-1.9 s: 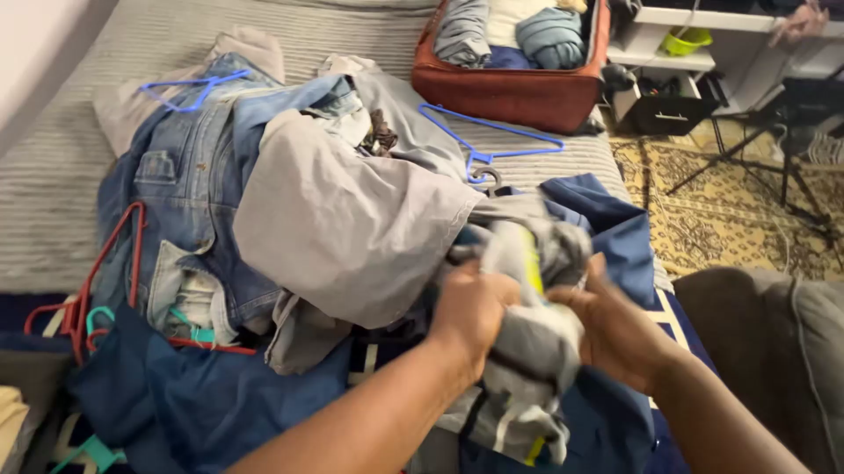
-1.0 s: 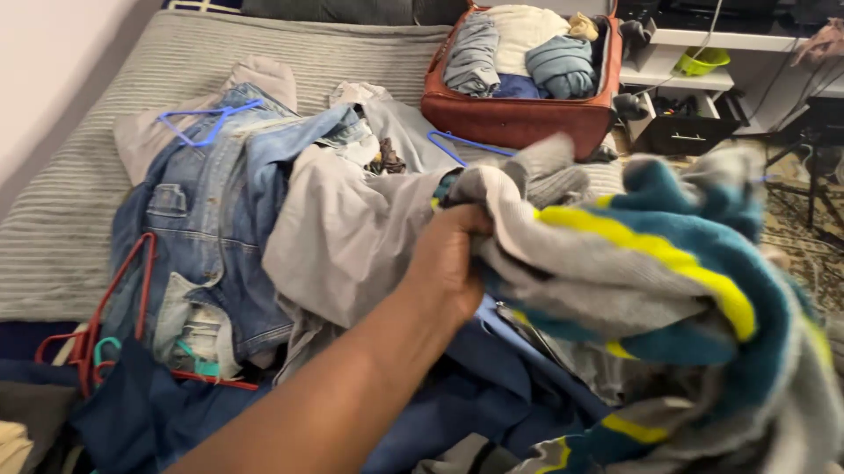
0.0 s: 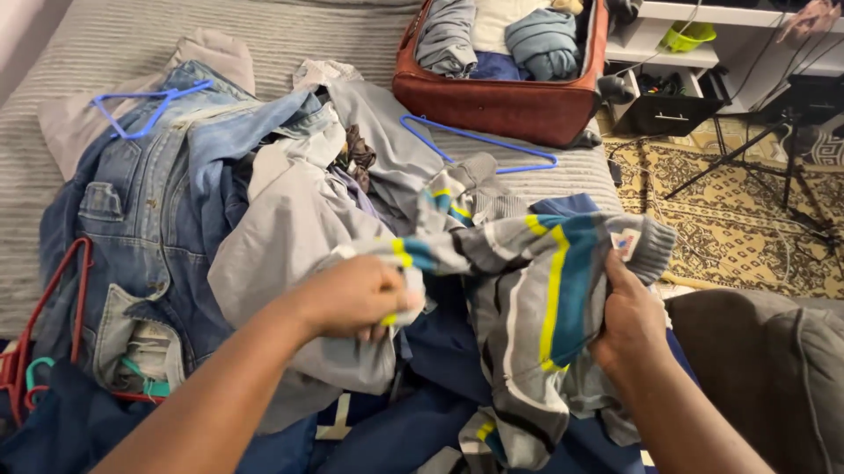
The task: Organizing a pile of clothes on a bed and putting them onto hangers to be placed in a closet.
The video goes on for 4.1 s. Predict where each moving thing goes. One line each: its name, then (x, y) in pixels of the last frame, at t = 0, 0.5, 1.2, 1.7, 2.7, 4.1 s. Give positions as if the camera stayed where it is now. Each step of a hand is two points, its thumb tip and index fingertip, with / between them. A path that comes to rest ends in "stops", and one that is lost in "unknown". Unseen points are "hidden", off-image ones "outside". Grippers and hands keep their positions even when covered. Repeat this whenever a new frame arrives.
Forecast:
striped gray, teal and yellow sweater: (534, 303) (491, 303) (462, 299) (469, 297) (459, 328) (458, 302)
blue plastic hanger: (475, 149) (475, 149) (475, 149) (475, 149) (475, 149) (510, 186)
left hand: (413, 306)/(393, 325) (456, 89)/(423, 76) (412, 211)/(443, 223) (425, 237)/(442, 224) (456, 321)/(452, 286) (431, 277)/(430, 280)
right hand: (617, 249)/(591, 243) (531, 255)/(506, 254) (506, 214)/(515, 225) (498, 218)/(488, 220) (501, 214)/(491, 211) (573, 200)/(579, 206)

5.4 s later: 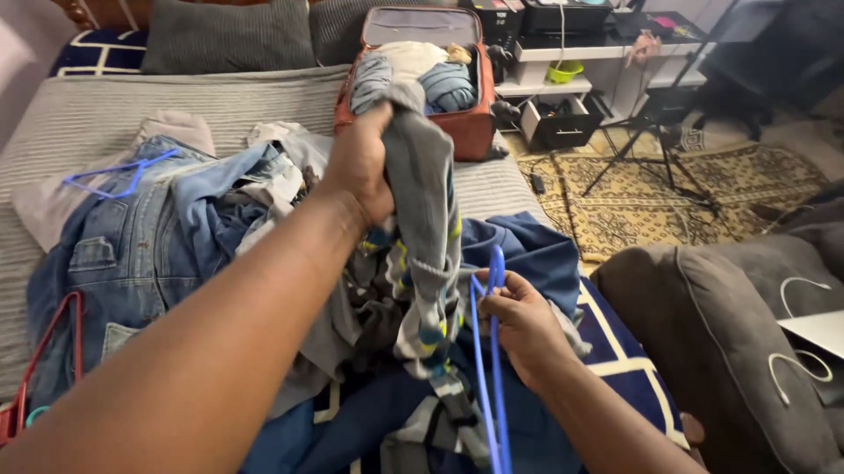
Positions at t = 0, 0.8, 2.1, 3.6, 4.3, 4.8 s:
striped gray, teal and yellow sweater: (419, 237) (407, 129) (454, 295) (450, 298) (458, 282) (453, 281)
blue plastic hanger: (491, 355) outside (387, 388) (399, 425) (405, 379) (403, 326)
left hand: (392, 101)/(421, 112) outside (364, 267)/(363, 259) (390, 367)/(395, 362) (394, 311)/(397, 299) (375, 271)/(369, 268)
right hand: (483, 294)/(480, 276) (699, 14)/outside (403, 406)/(399, 369) (425, 392)/(393, 323) (480, 324)/(469, 320) (525, 362)/(502, 365)

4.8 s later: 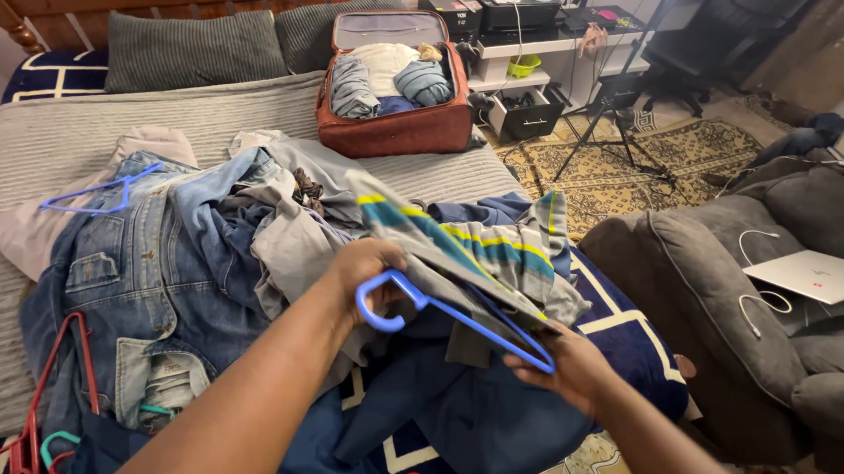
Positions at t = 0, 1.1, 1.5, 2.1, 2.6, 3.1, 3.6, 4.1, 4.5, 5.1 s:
striped gray, teal and yellow sweater: (468, 263) (463, 271) (445, 269) (446, 258) (459, 230) (445, 78) (428, 128) (419, 85) (414, 159) (420, 93)
blue plastic hanger: (435, 305) (419, 315) (353, 312) (313, 172) (396, 66) outside outside outside outside outside
left hand: (402, 261)/(396, 258) (405, 282)/(384, 274) (371, 268)/(376, 237) (375, 211)/(427, 196) (452, 137)/(488, 97) outside outside (309, 34)/(197, 34) (317, 47)/(295, 30) (275, 76)/(298, 107)
right hand: (538, 329)/(517, 336) (528, 312)/(535, 313) (411, 378)/(396, 341) (506, 249)/(508, 161) (489, 172)/(506, 170) outside outside outside (500, 1)/(491, 2) outside

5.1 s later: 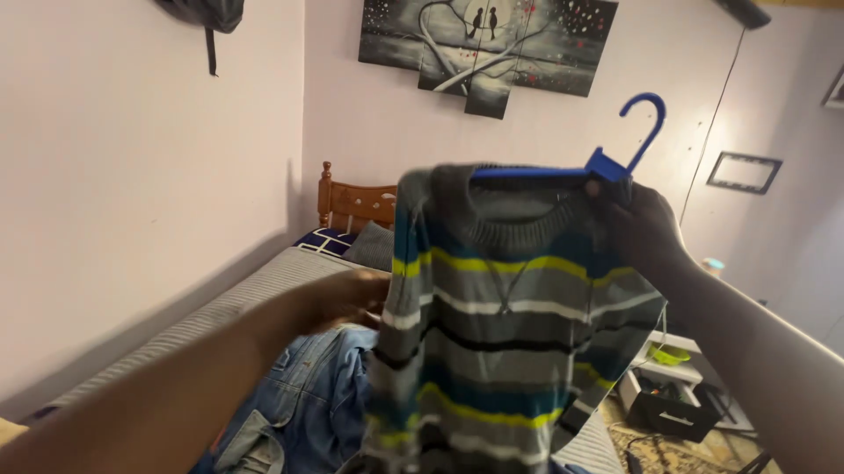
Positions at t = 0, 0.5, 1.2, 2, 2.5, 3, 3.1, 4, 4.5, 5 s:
striped gray, teal and yellow sweater: (494, 323) (446, 363) (408, 354) (430, 372) (418, 375) (419, 380) (416, 381) (394, 388) (363, 385) (381, 375)
blue plastic hanger: (603, 167) (571, 225) (483, 189) (471, 238) (436, 233) (420, 245) (416, 239) (392, 278) (375, 232) (432, 224)
left hand: (404, 280)/(411, 299) (314, 187)/(310, 205) (274, 179)/(288, 190) (397, 242)/(382, 258) (400, 270)/(380, 271) (373, 275)/(369, 259) (376, 265)/(371, 260) (398, 264)/(412, 284) (343, 197)/(369, 245) (369, 244)/(346, 259)
right hand: (592, 189)/(593, 206) (570, 256)/(570, 251) (509, 214)/(488, 219) (495, 248)/(484, 267) (547, 240)/(537, 255) (520, 252)/(514, 272) (517, 245)/(518, 276) (515, 249)/(516, 255) (476, 275)/(480, 275) (446, 223)/(449, 206)

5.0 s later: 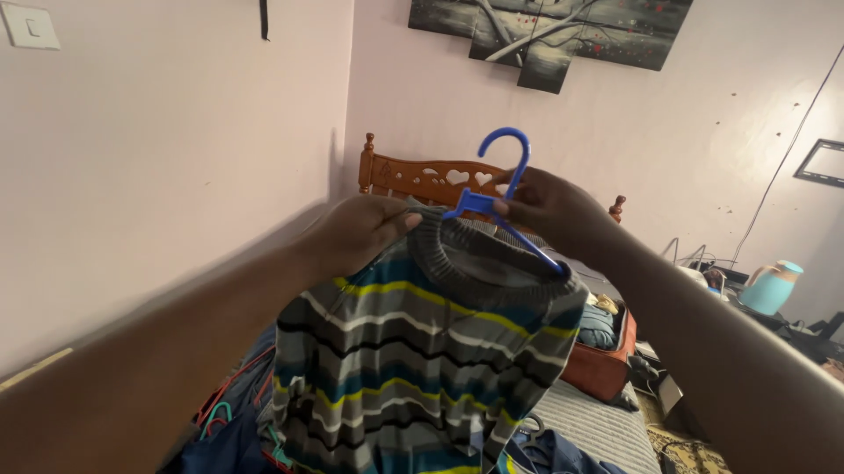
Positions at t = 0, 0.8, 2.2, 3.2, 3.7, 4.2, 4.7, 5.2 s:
striped gray, teal and yellow sweater: (422, 349) (445, 343) (406, 331) (380, 413) (385, 431) (443, 472) (440, 473) (452, 470)
blue plastic hanger: (481, 205) (504, 160) (335, 146) (416, 282) (388, 300) (436, 375) (444, 407) (444, 416)
crumpled gray garment: hidden hidden hidden outside outside outside (549, 420) (478, 319)
left hand: (418, 221)/(395, 235) (377, 197)/(346, 222) (302, 187)/(279, 210) (366, 305)/(337, 312) (344, 340)/(314, 356) (403, 419)/(375, 442) (426, 461)/outside (422, 461)/outside
right hand: (496, 204)/(500, 188) (514, 152)/(516, 167) (646, 287)/(638, 281) (502, 372)/(529, 333) outside/(535, 457) unknown

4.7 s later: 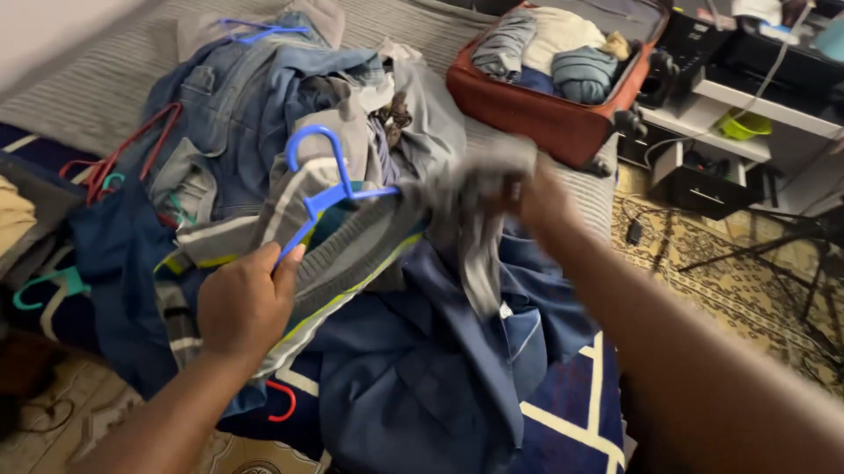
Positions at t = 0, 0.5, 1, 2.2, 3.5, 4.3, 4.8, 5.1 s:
striped gray, teal and yellow sweater: (323, 263) (340, 260) (329, 256) (276, 282) (303, 288) (307, 338) (308, 348) (301, 347)
blue plastic hanger: (328, 199) (331, 209) (326, 196) (289, 293) (333, 233) (363, 303) (354, 309) (345, 305)
crumpled gray garment: (475, 211) (384, 93) stops
navy blue blazer: (448, 349) (448, 349) (474, 326) (429, 105) (417, 228) (429, 284) stops
dark gray suit hanger: hidden hidden hidden hidden (449, 167) (429, 190) (382, 61) (479, 55)
left hand: (301, 252)/(279, 274) (300, 253)/(277, 277) (292, 244)/(271, 268) (205, 330)/(188, 335) (279, 264)/(246, 267) (312, 312)/(308, 267) (314, 323)/(303, 273) (303, 321)/(291, 278)
right hand: (508, 177)/(499, 162) (466, 251)/(482, 268) (492, 362)/(495, 362) outside (395, 194)/(389, 181) (432, 119)/(434, 134) outside (327, 191)/(336, 196)

